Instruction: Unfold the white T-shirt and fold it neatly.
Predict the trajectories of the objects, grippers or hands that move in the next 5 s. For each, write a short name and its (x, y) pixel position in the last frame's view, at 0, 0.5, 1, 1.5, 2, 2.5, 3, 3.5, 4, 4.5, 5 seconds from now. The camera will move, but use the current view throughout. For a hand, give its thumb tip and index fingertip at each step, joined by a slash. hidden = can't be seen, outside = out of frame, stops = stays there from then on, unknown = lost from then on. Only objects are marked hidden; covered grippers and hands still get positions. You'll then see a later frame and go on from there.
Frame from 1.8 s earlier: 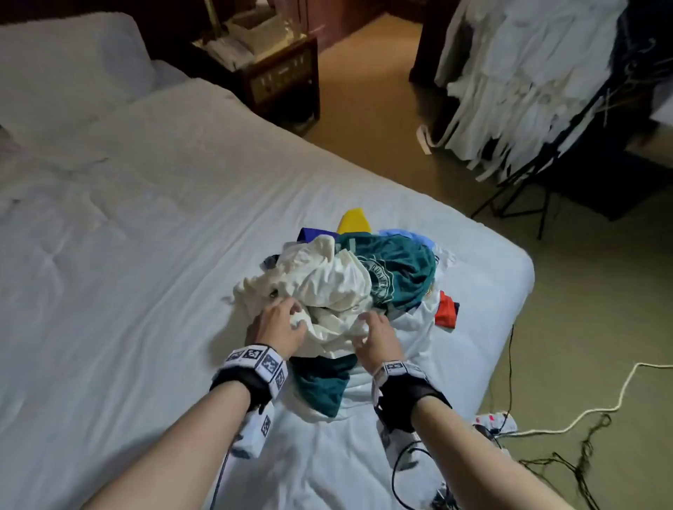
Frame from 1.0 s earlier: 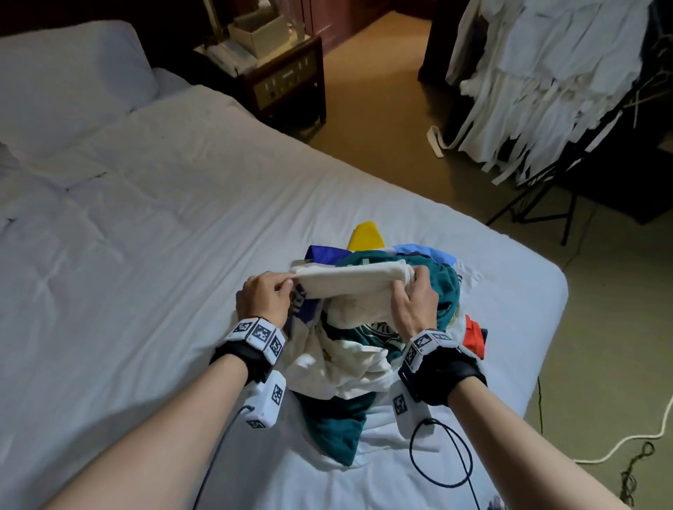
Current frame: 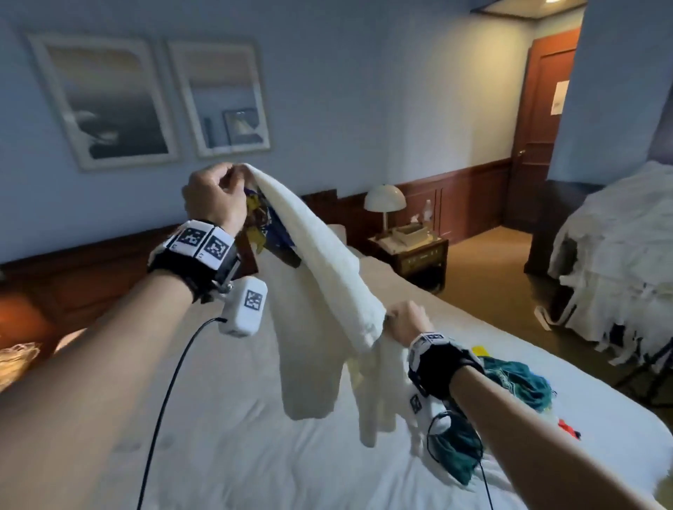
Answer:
white T-shirt: (326, 310) (215, 358) (198, 359) (151, 305) (192, 337) (195, 335) (192, 313) (176, 328) (159, 336) (206, 327) (194, 312)
left hand: (240, 167)/(239, 170) (174, 308)/(153, 241) (111, 201)/(84, 242) (5, 189)/(3, 213) (118, 221)/(117, 240) (162, 209)/(144, 196) (63, 180)/(96, 176) (78, 192)/(66, 206) outside outside outside
right hand: (382, 319)/(388, 333) (154, 220)/(191, 242) (171, 222)/(192, 198) (190, 242)/(214, 272) (133, 193)/(144, 212) (183, 178)/(183, 166) (202, 245)/(208, 248) (185, 201)/(213, 185) (233, 153)/(243, 155) (261, 145)/(265, 159) (269, 121)/(287, 143)

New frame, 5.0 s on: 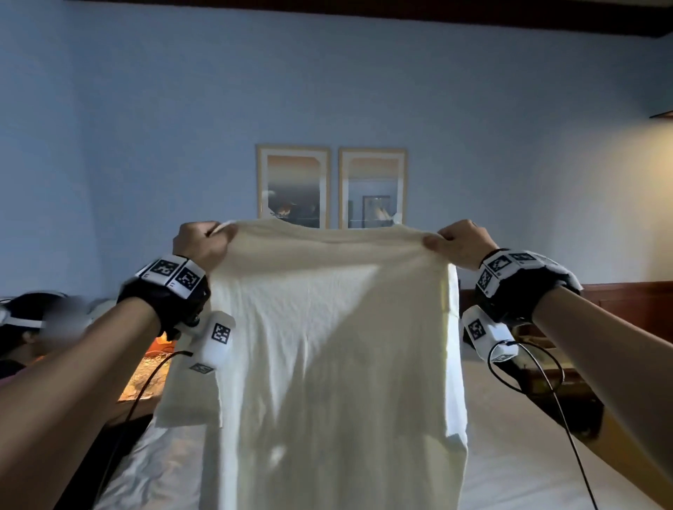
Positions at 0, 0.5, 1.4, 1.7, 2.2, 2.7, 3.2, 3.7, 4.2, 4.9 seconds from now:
white T-shirt: (336, 384) (337, 390) outside outside outside outside outside outside outside outside
left hand: (234, 224)/(223, 247) (225, 237)/(224, 242) (130, 317)/(143, 319) (280, 356)/(285, 353) outside outside outside outside outside outside
right hand: (429, 235)/(443, 255) (431, 227)/(423, 235) (297, 451)/(278, 462) outside outside outside outside outside outside outside

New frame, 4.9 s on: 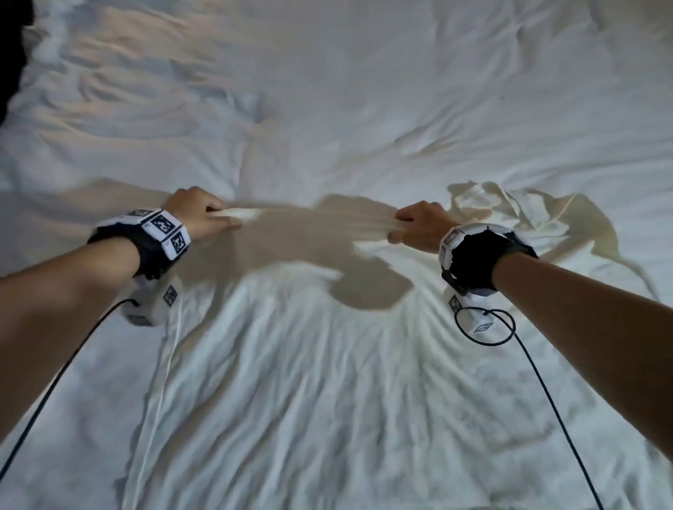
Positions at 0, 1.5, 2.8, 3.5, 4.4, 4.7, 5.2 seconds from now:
white T-shirt: (347, 352) (366, 331) (384, 315) (370, 319) (364, 336) (363, 333) (373, 334)
left hand: (245, 224)/(214, 231) (399, 213)/(402, 191) (516, 161)/(487, 163) (557, 247)/(525, 213) (570, 457)/(530, 396) outside/(529, 450) outside
right hand: (391, 238)/(396, 237) (491, 222)/(517, 183) (589, 160)/(575, 166) (601, 243)/(622, 257) outside outside outside

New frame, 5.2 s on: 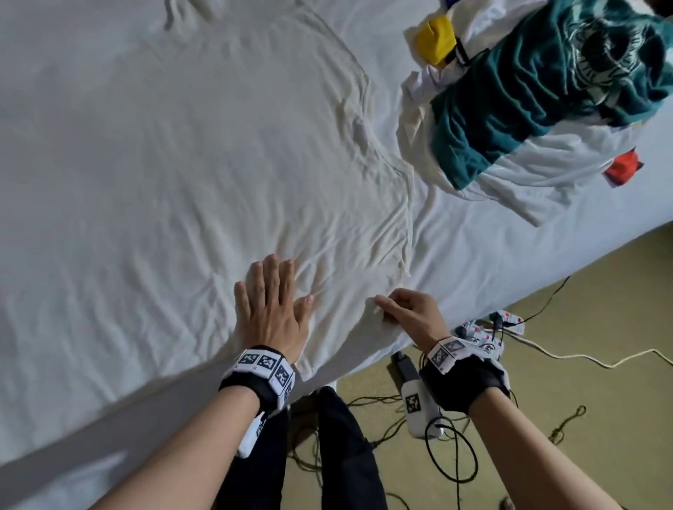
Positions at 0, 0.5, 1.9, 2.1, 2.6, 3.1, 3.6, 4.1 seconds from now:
white T-shirt: (173, 200) (172, 200) (210, 200) (210, 200) (210, 200) (210, 200) (210, 200) (204, 168)
left hand: (305, 297)/(284, 262) (308, 295)/(286, 261) (61, 382)/(15, 390) (138, 326)/(117, 308) (115, 241)/(99, 213) (126, 140)/(112, 115) (200, 28)/(179, 20) outside
right hand: (374, 298)/(384, 313) (413, 325)/(424, 325) (189, 319)/(193, 273) (161, 312)/(157, 272) (148, 218)/(143, 178) (147, 143)/(151, 106) (221, 33)/outside outside

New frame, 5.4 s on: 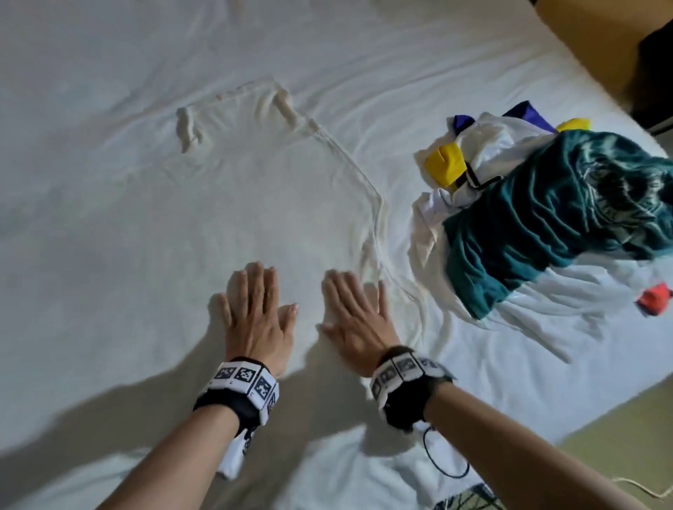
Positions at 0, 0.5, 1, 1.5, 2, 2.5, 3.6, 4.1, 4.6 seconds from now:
white T-shirt: (179, 310) (179, 310) (167, 315) (143, 297) (161, 290) (168, 288) (164, 282) (155, 289) (155, 289)
left hand: (292, 306)/(270, 274) (254, 468)/(239, 427) outside/(220, 465) (168, 428)/(175, 407) (175, 358)/(174, 350) (186, 358)/(178, 356) outside outside (57, 465)/(37, 424)
right hand: (326, 319)/(334, 276) (308, 503)/(321, 436) (389, 499)/(352, 460) (366, 332)/(341, 318) (328, 267)/(305, 256) (366, 348)/(373, 318) (108, 382)/(136, 376) (84, 452)/(72, 397) (242, 361)/(259, 312)

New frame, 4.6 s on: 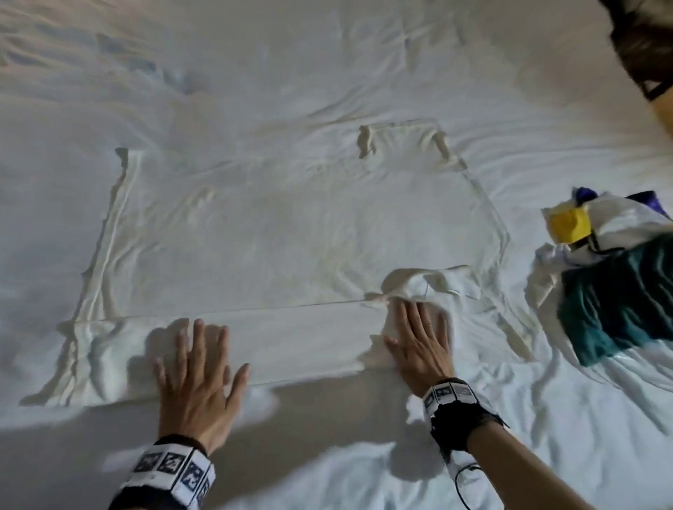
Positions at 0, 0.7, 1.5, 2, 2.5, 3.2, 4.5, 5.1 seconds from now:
white T-shirt: (294, 263) (294, 263) (322, 255) (329, 256) (324, 255) (331, 258) (316, 252) (311, 251)
left hand: (242, 366)/(223, 331) (406, 348)/(381, 334) (409, 269)/(405, 266) (393, 339)/(399, 328) (399, 321)/(394, 340) (406, 339)/(402, 347) (355, 199)/(351, 202) (320, 168)/(319, 163)
right hand: (390, 333)/(402, 299) (463, 362)/(469, 323) (480, 269)/(471, 265) (507, 322)/(492, 329) (474, 313)/(489, 306) (488, 328)/(499, 299) (416, 191)/(424, 174) (406, 137)/(393, 128)

